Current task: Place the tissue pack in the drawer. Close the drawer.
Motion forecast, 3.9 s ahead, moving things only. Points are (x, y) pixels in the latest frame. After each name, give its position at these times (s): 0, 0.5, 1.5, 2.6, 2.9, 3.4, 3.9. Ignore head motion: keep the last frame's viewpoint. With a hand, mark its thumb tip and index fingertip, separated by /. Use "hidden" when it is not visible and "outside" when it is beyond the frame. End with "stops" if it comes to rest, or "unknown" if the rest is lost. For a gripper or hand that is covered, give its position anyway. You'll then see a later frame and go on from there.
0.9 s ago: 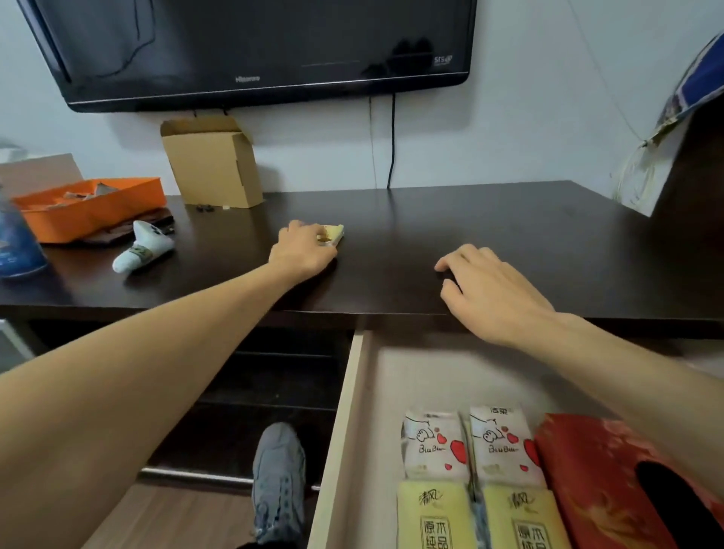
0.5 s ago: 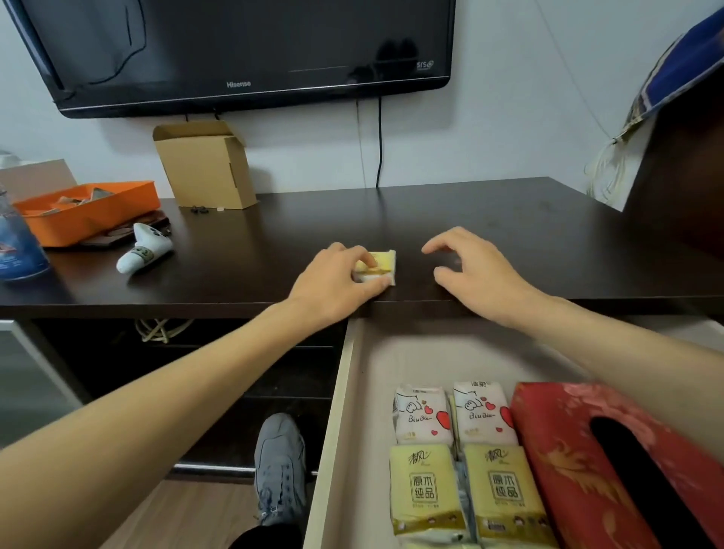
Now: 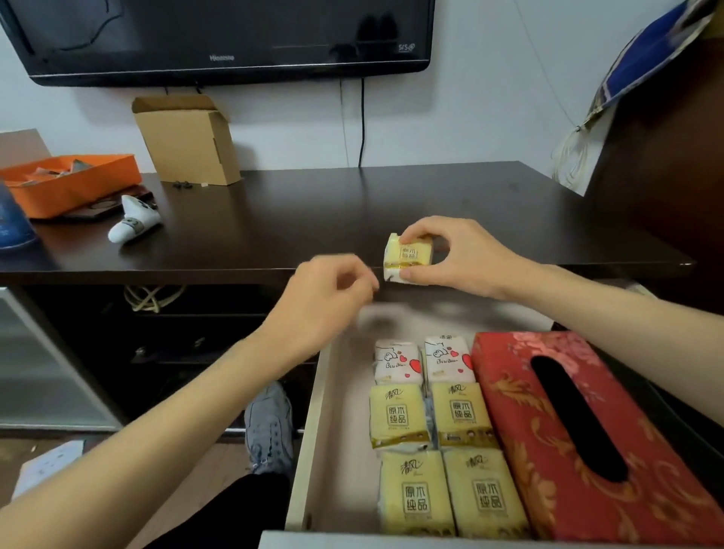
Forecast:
yellow tissue pack: (407, 258) (461, 400) (441, 295) (441, 295) (441, 295) hidden hidden
dark drawer with silver handle: (503, 424) (503, 424) (564, 454) (496, 331) (493, 332) (473, 309) (464, 327)
left hand: (368, 282)/(380, 293) (388, 414)/(361, 426) outside/(417, 518) (395, 337)/(395, 308) (390, 382)/(385, 350) (366, 346)/(359, 296) (368, 366)/(374, 360)
right hand: (400, 276)/(401, 247) (462, 445)/(457, 399) outside/(632, 474) (568, 384)/(565, 343) (592, 375)/(644, 330) (544, 331)/(589, 288) (558, 390)/(547, 371)

